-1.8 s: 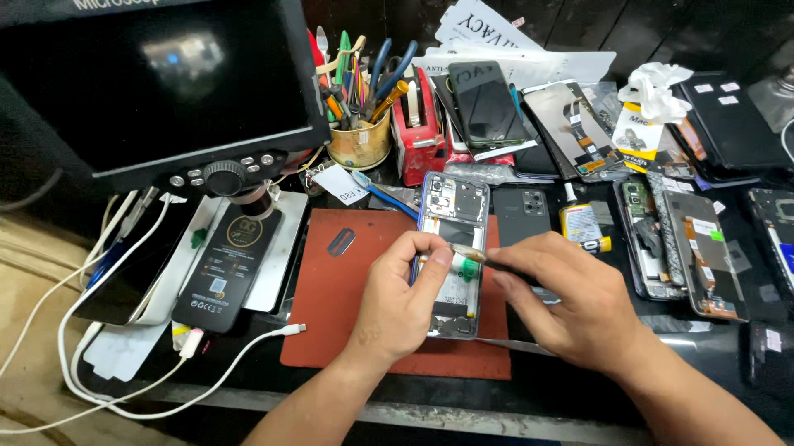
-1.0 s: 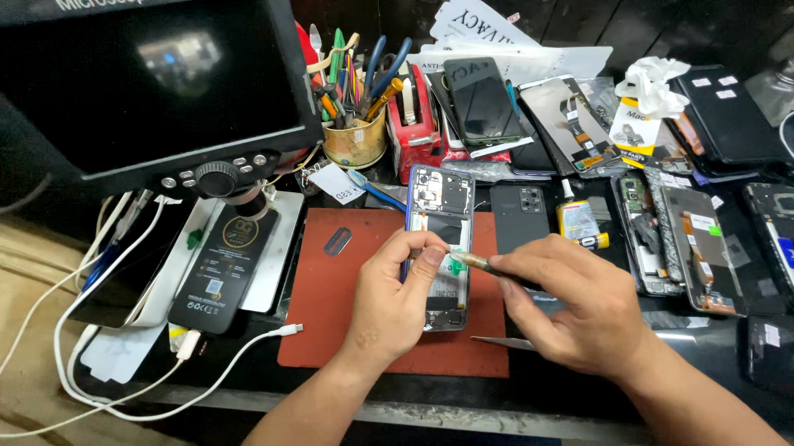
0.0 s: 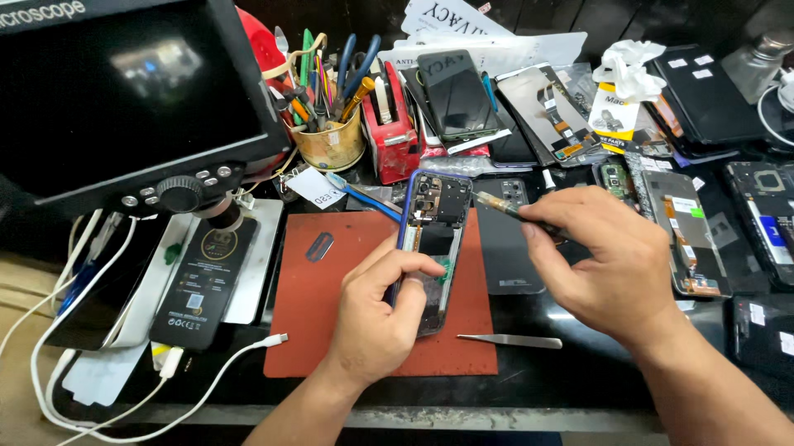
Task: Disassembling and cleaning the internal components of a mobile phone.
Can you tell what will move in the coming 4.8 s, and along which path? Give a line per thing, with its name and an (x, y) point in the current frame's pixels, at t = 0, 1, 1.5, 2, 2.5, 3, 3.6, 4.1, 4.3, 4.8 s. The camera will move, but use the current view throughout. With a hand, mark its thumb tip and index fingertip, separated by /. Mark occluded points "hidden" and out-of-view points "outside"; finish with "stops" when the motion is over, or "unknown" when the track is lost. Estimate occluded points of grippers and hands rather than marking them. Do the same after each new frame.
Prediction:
craft knife with brass collar: (521, 216) (527, 221) (520, 220) (511, 233) (474, 276) (470, 281) (477, 276) (476, 277) (483, 273) (518, 228)
left hand: (411, 278)/(439, 277) (424, 289)/(451, 292) (428, 291)/(456, 290) (414, 266)/(431, 254) (422, 261)/(429, 262) (413, 256)/(418, 262) (418, 259)/(425, 256) (419, 260)/(426, 261) (414, 261)/(423, 247) (421, 283)/(448, 278)
right hand: (530, 221)/(525, 216) (530, 230)/(521, 179) (533, 224)/(525, 181) (513, 246)/(504, 219) (477, 289)/(467, 267) (478, 294)/(462, 276) (482, 289)/(479, 272) (482, 289)/(471, 275) (489, 285)/(485, 268) (522, 240)/(524, 213)

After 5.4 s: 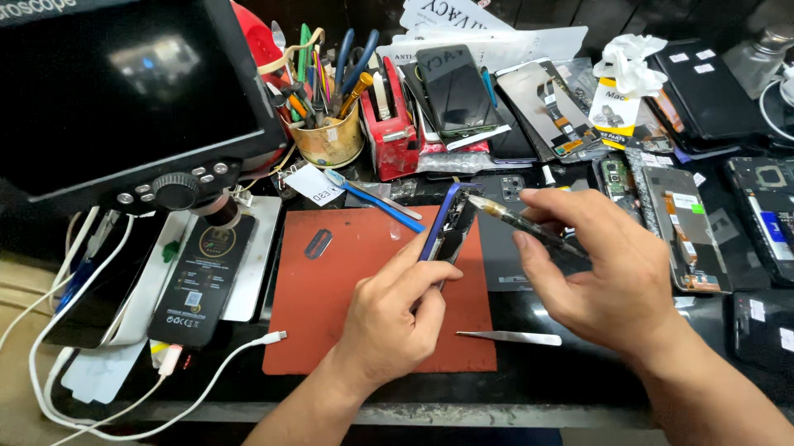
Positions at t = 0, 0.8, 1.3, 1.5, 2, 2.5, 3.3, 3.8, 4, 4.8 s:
opened blue-edged smartphone: (443, 245) (444, 243) (442, 242) (442, 242) (441, 241) (374, 231) (358, 229) (356, 227) (353, 228) (469, 293)
craft knife with brass collar: (521, 223) (516, 217) (514, 215) (517, 218) (510, 215) (600, 183) hidden hidden hidden hidden
left hand: (426, 286)/(455, 277) (424, 289)/(458, 276) (422, 291)/(459, 278) (423, 291)/(460, 279) (424, 288)/(459, 278) (343, 233)/(327, 187) (325, 231)/(334, 188) (316, 231)/(329, 188) (309, 224)/(343, 186) (448, 304)/(483, 249)
right hand: (527, 233)/(527, 199) (537, 222)/(529, 175) (542, 214)/(524, 178) (522, 229)/(518, 179) (531, 216)/(515, 180) (612, 191)/(601, 167) (529, 236)/(530, 218) (523, 238)/(527, 211) (512, 237)/(515, 213) (502, 256)/(489, 218)

